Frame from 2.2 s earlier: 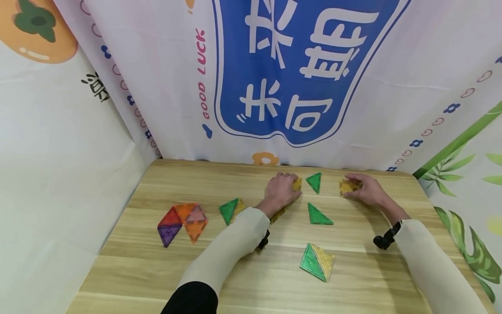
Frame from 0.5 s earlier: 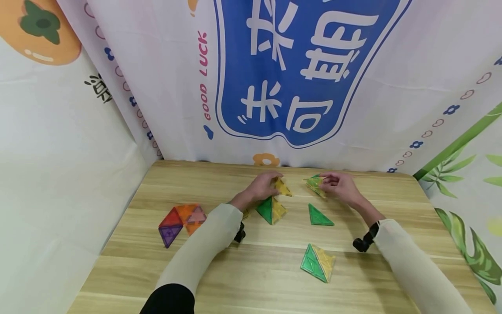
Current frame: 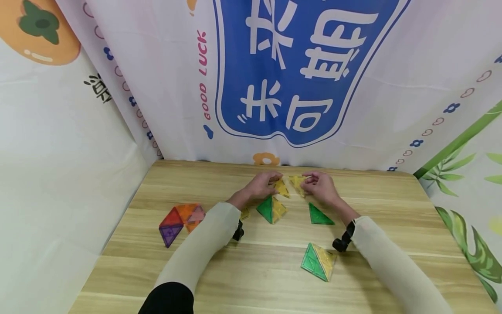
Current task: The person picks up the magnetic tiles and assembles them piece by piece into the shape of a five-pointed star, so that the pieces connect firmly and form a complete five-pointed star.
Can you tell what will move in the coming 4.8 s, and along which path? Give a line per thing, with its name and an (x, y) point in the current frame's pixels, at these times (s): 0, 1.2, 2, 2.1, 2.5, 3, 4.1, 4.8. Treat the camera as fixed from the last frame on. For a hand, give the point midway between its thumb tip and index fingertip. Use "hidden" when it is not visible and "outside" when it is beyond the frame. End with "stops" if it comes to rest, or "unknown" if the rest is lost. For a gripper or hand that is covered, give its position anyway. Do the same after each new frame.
green triangular magnetic tile: hidden (314, 183) (320, 184) (323, 185) (329, 188) (335, 196) (324, 212) (324, 212)
left hand: (274, 183) (280, 186) (308, 214) (308, 215) (308, 213) (306, 210) (306, 208) (299, 205)
right hand: (295, 180) (303, 177) (312, 182) (314, 182) (322, 185) (330, 194) (323, 213) (323, 211)

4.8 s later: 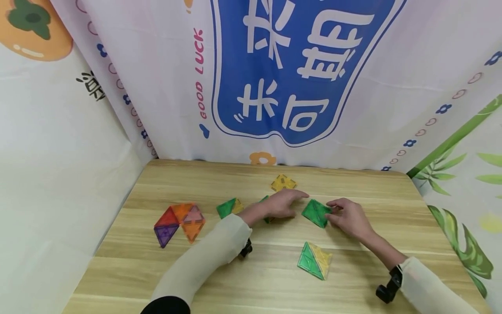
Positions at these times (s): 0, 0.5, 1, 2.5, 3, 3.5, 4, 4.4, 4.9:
red, orange, pink and purple tile assembly: (179, 222) (179, 222) (179, 222) (179, 223) (184, 237) (197, 250) (223, 255) (247, 253) (265, 249)
left hand: (295, 205) (266, 205) (234, 206) (171, 220) (179, 232) (192, 245) (217, 249) (238, 248) (256, 243)
right hand: (319, 210) (296, 214) (260, 222) (189, 226) (196, 243) (210, 259) (236, 262) (258, 260) (274, 255)

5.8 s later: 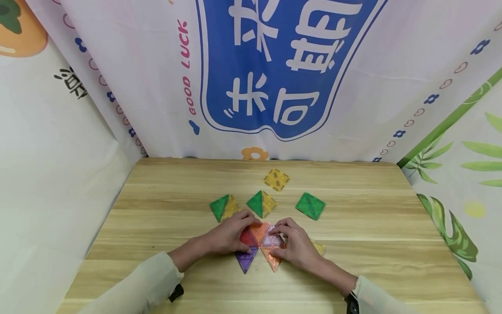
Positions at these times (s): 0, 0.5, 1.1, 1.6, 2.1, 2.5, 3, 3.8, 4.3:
left hand: (250, 237) (247, 239) (248, 234) (249, 230) stops
right hand: (263, 243) (263, 243) (266, 241) (266, 236) (267, 234) (268, 234) (267, 231) stops

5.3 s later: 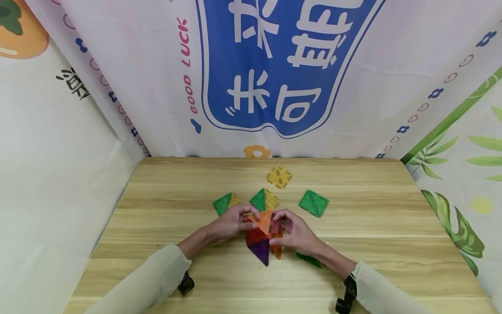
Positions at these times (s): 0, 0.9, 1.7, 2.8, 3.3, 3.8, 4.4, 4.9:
red, orange, pink and purple tile assembly: (266, 235) (263, 234) (263, 238) (265, 244) stops
left hand: (252, 222) (251, 221) (249, 225) (251, 229) (249, 233) (249, 237) (248, 203) (252, 200)
right hand: (265, 231) (262, 231) (263, 235) (263, 239) (264, 238) (263, 237) (265, 203) (262, 203)

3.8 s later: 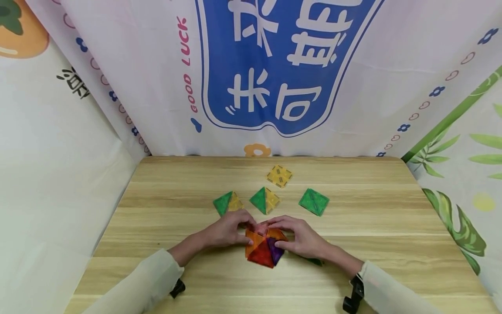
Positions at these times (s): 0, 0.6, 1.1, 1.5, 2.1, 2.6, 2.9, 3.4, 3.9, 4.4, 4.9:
green and yellow tile pair: (265, 201) (265, 200) (265, 201) (266, 201) (262, 204) (257, 213) (258, 217) (258, 220) (261, 219) (270, 214) (271, 219)
left hand: (249, 235) (249, 202) (252, 198) (253, 198) (247, 201) (241, 212) (243, 217) (248, 228) (250, 233) (245, 227) (236, 215)
right hand: (264, 236) (265, 202) (262, 202) (263, 203) (262, 201) (257, 208) (257, 211) (256, 212) (257, 210) (269, 208) (265, 198)

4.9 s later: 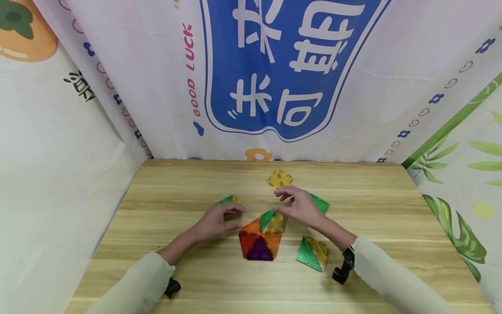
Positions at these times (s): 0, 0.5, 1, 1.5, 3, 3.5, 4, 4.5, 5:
green and yellow tile pair: (230, 204) (229, 209) (230, 208) (231, 208) (238, 211) (238, 210) (238, 210) (240, 207) (250, 211)
left hand: (237, 218) (213, 203) (213, 204) (215, 206) (224, 210) (224, 210) (223, 208) (225, 205) (232, 210)
right hand: (266, 201) (241, 201) (237, 204) (236, 200) (240, 200) (240, 200) (240, 202) (239, 203) (248, 208)

